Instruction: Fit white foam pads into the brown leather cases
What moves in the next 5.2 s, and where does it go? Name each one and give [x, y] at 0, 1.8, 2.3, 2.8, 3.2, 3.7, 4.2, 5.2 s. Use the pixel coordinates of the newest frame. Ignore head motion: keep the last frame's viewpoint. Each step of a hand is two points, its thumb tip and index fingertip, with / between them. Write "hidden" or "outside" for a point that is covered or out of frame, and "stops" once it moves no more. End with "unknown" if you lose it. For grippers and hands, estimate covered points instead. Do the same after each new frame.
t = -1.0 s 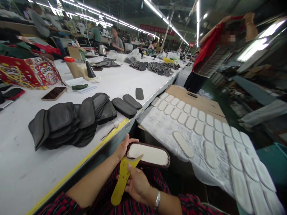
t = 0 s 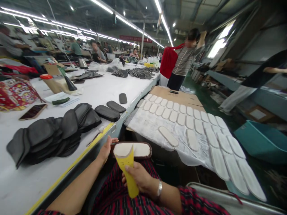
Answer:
yellow plastic scraper: [128, 170] [11, 211] [7, 205] stops
oval brown leather panel: [17, 146] [17, 146] [17, 144] outside [126, 164] [134, 152] stops
left hand: [111, 136]/[120, 141] outside [21, 146]/[19, 146] outside [113, 157]/[117, 156] [114, 146]/[112, 154] stops

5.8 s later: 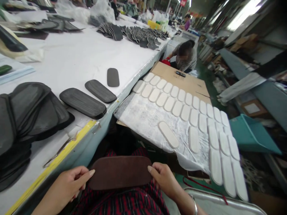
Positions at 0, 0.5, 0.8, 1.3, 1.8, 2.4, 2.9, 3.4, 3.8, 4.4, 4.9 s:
oval brown leather panel: [120, 173] [122, 172] [123, 173] [120, 172] [125, 172] [116, 171] [117, 169] [116, 170] [114, 170] [127, 169] [123, 171]
left hand: [96, 170]/[85, 183] [97, 169]/[85, 185] [98, 169]/[85, 184] [97, 169]/[86, 184] [113, 172]/[112, 160] [139, 183]/[144, 169] [138, 182]/[146, 165] [139, 182]/[145, 166] [138, 182]/[145, 161] [133, 184]/[134, 154] [137, 185]/[140, 155]
right hand: [148, 166]/[153, 177] [149, 169]/[155, 181] [151, 168]/[156, 180] [150, 169]/[154, 179] [150, 169]/[154, 179] [151, 171]/[153, 182] [150, 170]/[154, 179] [149, 177]/[153, 183] [149, 173]/[152, 176] [149, 161]/[144, 159] [147, 181]/[146, 159]

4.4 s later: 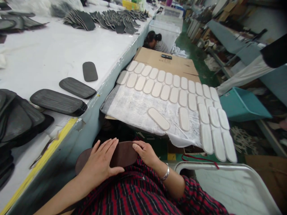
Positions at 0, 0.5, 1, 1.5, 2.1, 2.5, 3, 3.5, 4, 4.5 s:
oval brown leather panel: [112, 155] [107, 158] [108, 158] [102, 161] [100, 162] [106, 159] [103, 160] [107, 161] [104, 163] [106, 159]
left hand: [121, 167]/[119, 141] [124, 167]/[125, 141] [95, 165]/[84, 140] [81, 188]/[79, 153] [88, 187]/[81, 155] [86, 190]/[81, 154] [73, 193]/[83, 155] [80, 168]/[85, 153] [84, 169]/[85, 154] [86, 161]/[85, 152]
right hand: [133, 144]/[129, 144] [131, 161]/[131, 143] [130, 155]/[130, 145] [118, 175]/[117, 148] [101, 182]/[96, 154] [91, 179]/[84, 157] [79, 184]/[70, 165] [127, 150]/[131, 139] [128, 150]/[126, 148] [141, 141]/[128, 146]

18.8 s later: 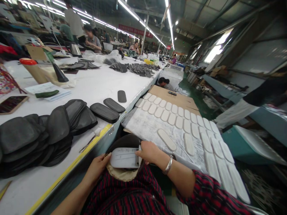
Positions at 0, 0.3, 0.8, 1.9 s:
brown leather case with beige lining: [125, 164] [131, 160] stops
hinged white plastic form: [126, 158] [130, 157] [134, 155] [135, 154]
left hand: [113, 154]/[114, 159] [115, 154]/[115, 155] [122, 148]/[119, 153] [108, 158]/[107, 163]
right hand: [139, 152]/[142, 152] [151, 156]/[150, 155] [145, 148]/[147, 153] [156, 159]/[156, 166]

